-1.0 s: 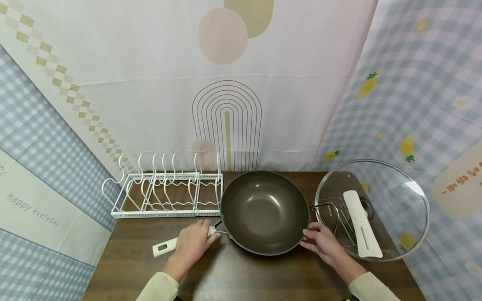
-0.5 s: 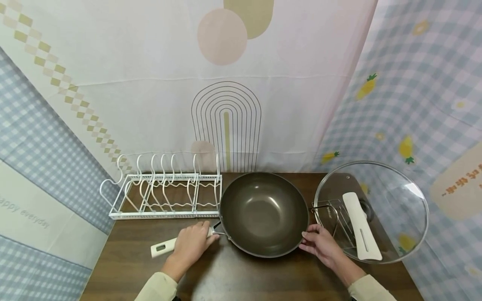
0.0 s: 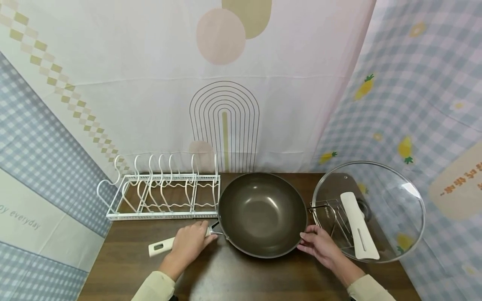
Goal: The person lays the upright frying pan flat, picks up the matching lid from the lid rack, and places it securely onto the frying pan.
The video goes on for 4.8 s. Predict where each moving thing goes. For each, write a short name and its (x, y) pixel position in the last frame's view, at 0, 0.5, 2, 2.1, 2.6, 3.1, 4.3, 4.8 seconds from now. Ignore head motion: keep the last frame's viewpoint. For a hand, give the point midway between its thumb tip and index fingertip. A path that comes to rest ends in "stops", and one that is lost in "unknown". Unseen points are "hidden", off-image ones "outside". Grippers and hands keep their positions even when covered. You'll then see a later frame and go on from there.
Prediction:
left hand: (212, 233) (216, 225) (253, 215) (258, 214) (276, 215) (295, 216) (330, 223) (340, 221)
right hand: (304, 232) (307, 227) (331, 214) (333, 214) (340, 212) (349, 211) (361, 216) (365, 219)

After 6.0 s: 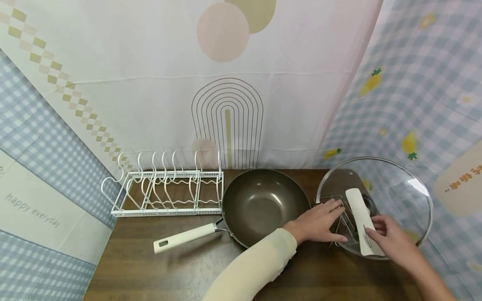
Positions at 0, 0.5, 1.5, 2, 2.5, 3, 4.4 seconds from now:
right hand: (370, 221) (363, 222) (355, 222) (355, 223) (356, 223) (356, 222) (360, 222)

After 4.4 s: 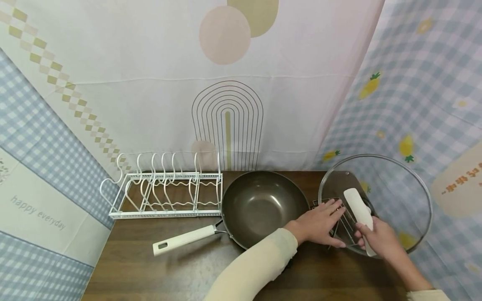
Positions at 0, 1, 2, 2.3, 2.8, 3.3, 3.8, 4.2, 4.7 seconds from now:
glass pan lid with cream handle: (375, 206) (398, 194) (401, 183) (401, 178) (388, 178) (368, 182) (343, 185) (331, 188) (320, 190)
left hand: (346, 226) (348, 214) (331, 213) (324, 212) (304, 208) (282, 209) (262, 209) (249, 213) (227, 220)
right hand: (359, 224) (378, 216) (379, 209) (379, 205) (370, 204) (357, 208) (337, 210) (330, 211) (319, 214)

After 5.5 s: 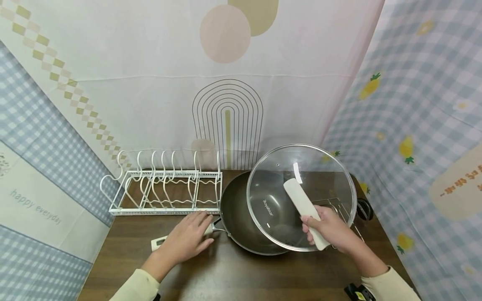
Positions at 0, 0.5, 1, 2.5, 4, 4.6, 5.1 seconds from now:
glass pan lid with cream handle: (301, 197) (299, 200) (295, 203) (277, 209) (266, 213) stops
right hand: (303, 219) (300, 221) (297, 224) (282, 223) (273, 222) stops

